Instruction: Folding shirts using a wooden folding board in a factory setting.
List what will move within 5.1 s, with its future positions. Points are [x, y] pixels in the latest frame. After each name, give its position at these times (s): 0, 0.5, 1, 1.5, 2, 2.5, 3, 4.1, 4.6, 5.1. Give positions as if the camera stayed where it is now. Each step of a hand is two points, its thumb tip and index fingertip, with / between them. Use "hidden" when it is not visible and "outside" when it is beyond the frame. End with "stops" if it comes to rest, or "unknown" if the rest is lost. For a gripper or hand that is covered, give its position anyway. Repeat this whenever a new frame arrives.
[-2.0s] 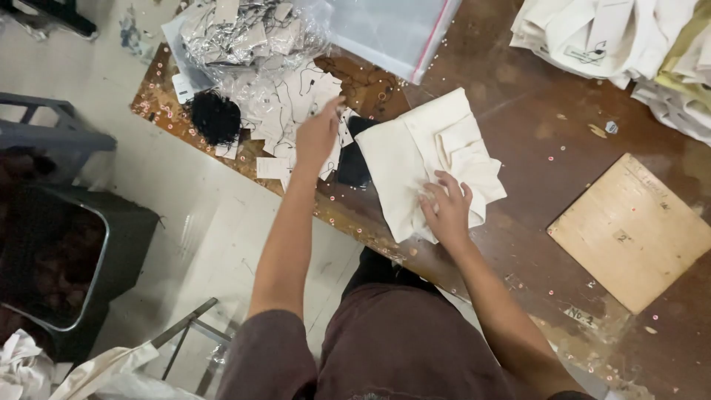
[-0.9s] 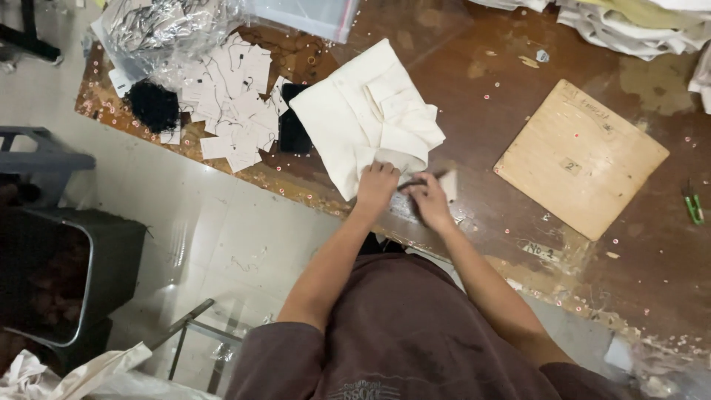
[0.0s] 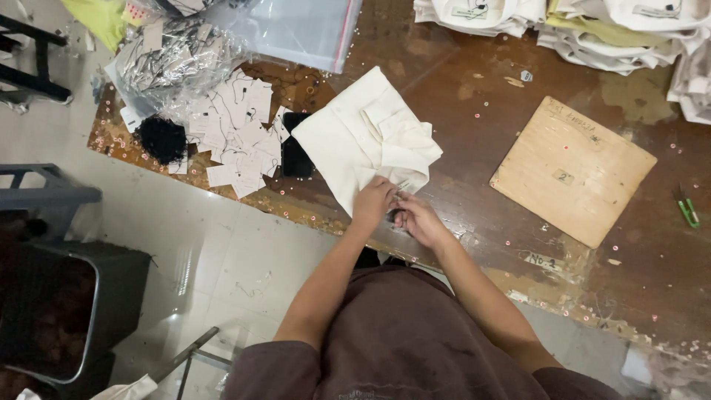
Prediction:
cream collared shirt: [367, 139] [364, 138] [365, 141] [365, 141] [365, 141] [365, 141] [365, 141] outside outside outside
paper hang tag with black string: [410, 207] [394, 218] [401, 219] [405, 211] [403, 212] [391, 208] [402, 208] hidden [497, 14] [497, 14]
left hand: [393, 191]/[394, 191] [385, 173]/[384, 170] [389, 180]/[384, 162] [392, 195]/[397, 171] [391, 194]/[399, 173] [396, 189]/[394, 171] [337, 182]/[315, 184] outside outside [453, 296]/[485, 296]
right hand: [399, 202]/[394, 193] [387, 227]/[393, 208] [406, 221]/[400, 214] [404, 193]/[401, 191] [401, 192]/[399, 192] [398, 194]/[396, 192] [412, 209]/[409, 204] outside outside [459, 304]/[472, 287]

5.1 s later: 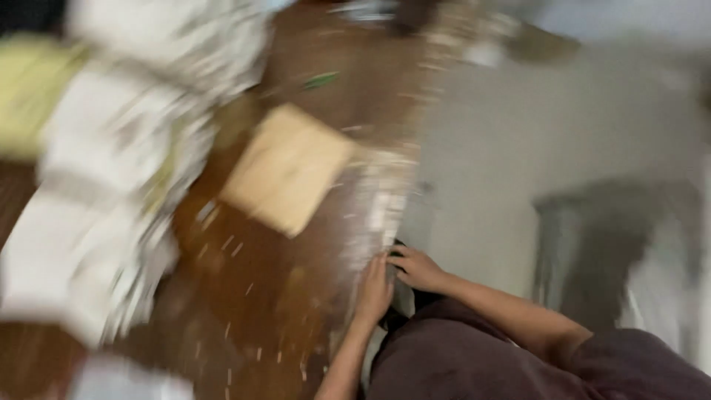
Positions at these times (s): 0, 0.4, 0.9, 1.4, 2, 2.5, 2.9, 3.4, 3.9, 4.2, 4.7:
yellow collared shirt: hidden outside outside [701, 286] [430, 173] [270, 253] [286, 230] stops
wooden folding board: [288, 169] [288, 169] [288, 169] [288, 169] [288, 169] [288, 169] [288, 169] [288, 169] [274, 140] [270, 336] [248, 337]
left hand: [388, 282]/[386, 254] [624, 278]/[629, 273] outside [536, 216]/[519, 213] [400, 293]/[399, 310] [287, 377]/[269, 380] [230, 279]/[209, 277] [269, 215]/[248, 210] [271, 359]/[262, 353] outside outside
right hand: [397, 274]/[381, 261] [614, 314]/[627, 307] outside [619, 335]/[601, 327] [422, 96]/[415, 97] [258, 276]/[240, 262] [281, 161]/[273, 143] [297, 118]/[305, 106] [319, 115]/[318, 108] [292, 278]/[288, 269] [387, 223]/[393, 210]

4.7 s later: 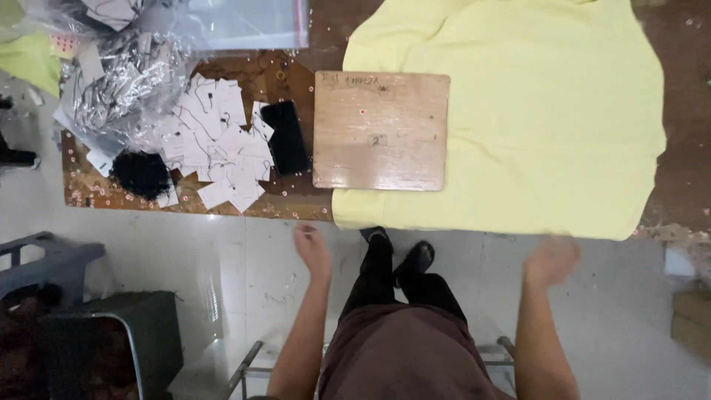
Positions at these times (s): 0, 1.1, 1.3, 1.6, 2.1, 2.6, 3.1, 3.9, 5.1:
yellow collared shirt: [500, 117] [504, 118] [499, 116] [510, 113] [493, 109] [493, 132] [475, 145] [482, 137] [455, 146]
left hand: [318, 224]/[304, 213] [321, 198]/[300, 181] [325, 211]/[307, 212] [410, 166]/[418, 148] [390, 101]/[382, 102] [403, 43]/[390, 40] [373, 141]/[374, 134] [381, 148]/[373, 134] [637, 215]/[627, 183]
right hand: [547, 233]/[559, 236] [597, 210]/[608, 206] [537, 212]/[557, 199] [501, 96]/[509, 82] [628, 117]/[624, 93] [642, 74]/[654, 55] [496, 28]/[509, 35] [410, 93]/[424, 57] [629, 119]/[629, 112]

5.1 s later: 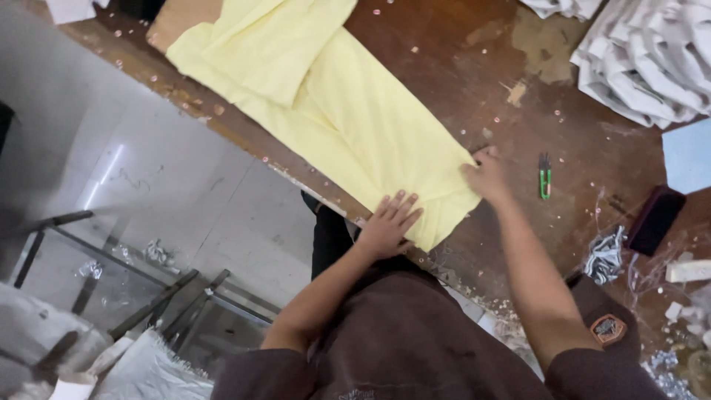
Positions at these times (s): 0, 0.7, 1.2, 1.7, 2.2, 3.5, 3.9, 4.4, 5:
yellow collared shirt: [339, 111] [301, 88] [252, 45] [293, 31] [272, 52] [281, 51] outside stops
wooden folding board: [180, 20] [180, 20] [180, 20] [301, 69] [316, 136] [457, 81] [463, 66] stops
left hand: [415, 241]/[423, 209] [349, 191]/[330, 169] [164, 46]/[182, 63] [161, 77]/[152, 77] [223, 116]/[214, 113] [224, 85]/[223, 90] outside outside outside
right hand: [466, 165]/[474, 161] [387, 152]/[375, 143] outside outside [335, 70]/[342, 58] [375, 76]/[409, 65] outside outside [219, 53]/[222, 66]

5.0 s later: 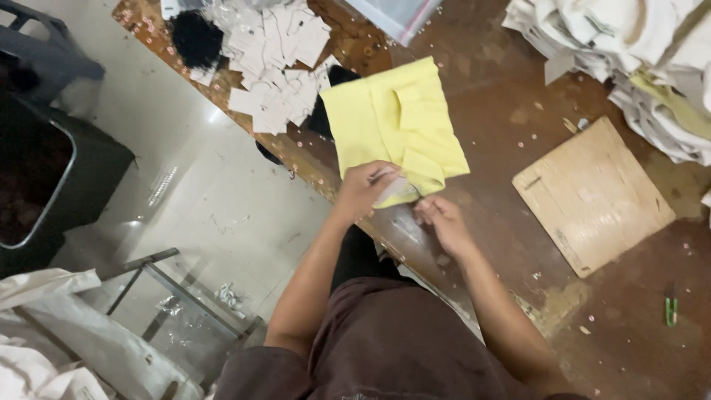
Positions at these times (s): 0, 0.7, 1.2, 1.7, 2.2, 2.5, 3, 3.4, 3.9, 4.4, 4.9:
yellow collared shirt: [394, 128] [392, 131] [393, 131] [394, 133] [394, 133] [394, 133] [394, 133] [391, 131] [529, 140] outside outside
paper hang tag with black string: [389, 187] [450, 219] [437, 209] [422, 224] [411, 217] [409, 217] [402, 214] [404, 141] [519, 162] outside hidden
left hand: [399, 178]/[404, 174] [403, 198]/[399, 191] [401, 190]/[402, 189] [403, 181]/[399, 157] [413, 199]/[423, 182] [410, 197]/[418, 171] [385, 184]/[385, 172] [360, 175]/[341, 171] [508, 168]/[490, 149] outside [513, 348]/[517, 340]
right hand: [420, 200]/[417, 208] [412, 202]/[408, 198] [405, 201]/[404, 196] [421, 208]/[421, 204] [417, 199]/[420, 193] [414, 197]/[417, 193] [397, 219]/[412, 208] [429, 119]/[459, 100] [554, 145]/[569, 144] outside [497, 331]/[511, 327]

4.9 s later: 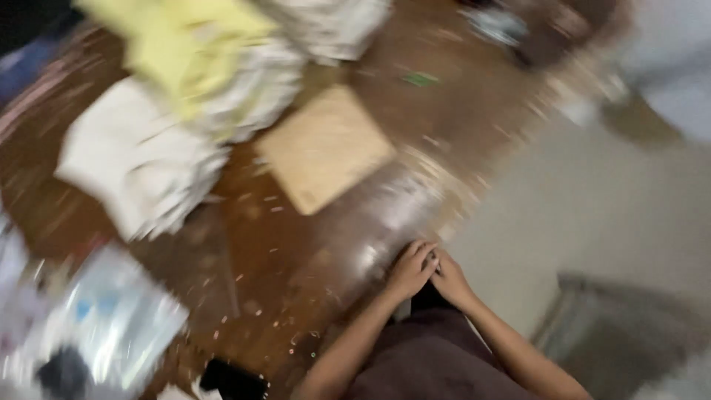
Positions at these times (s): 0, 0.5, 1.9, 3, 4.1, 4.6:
wooden folding board: [325, 149] [325, 149] [325, 149] [325, 149] [294, 149] [382, 52]
cream collared shirt: hidden outside outside [365, 235] [340, 221] [340, 221]
left hand: [437, 256]/[435, 244] outside [629, 292]/[625, 283] [295, 369]/[285, 371] [294, 200]/[276, 189] [298, 196]/[278, 184]
right hand: [428, 261]/[427, 242] outside outside [273, 257]/[252, 239] [317, 105]/[329, 104] [405, 21]/[408, 21]

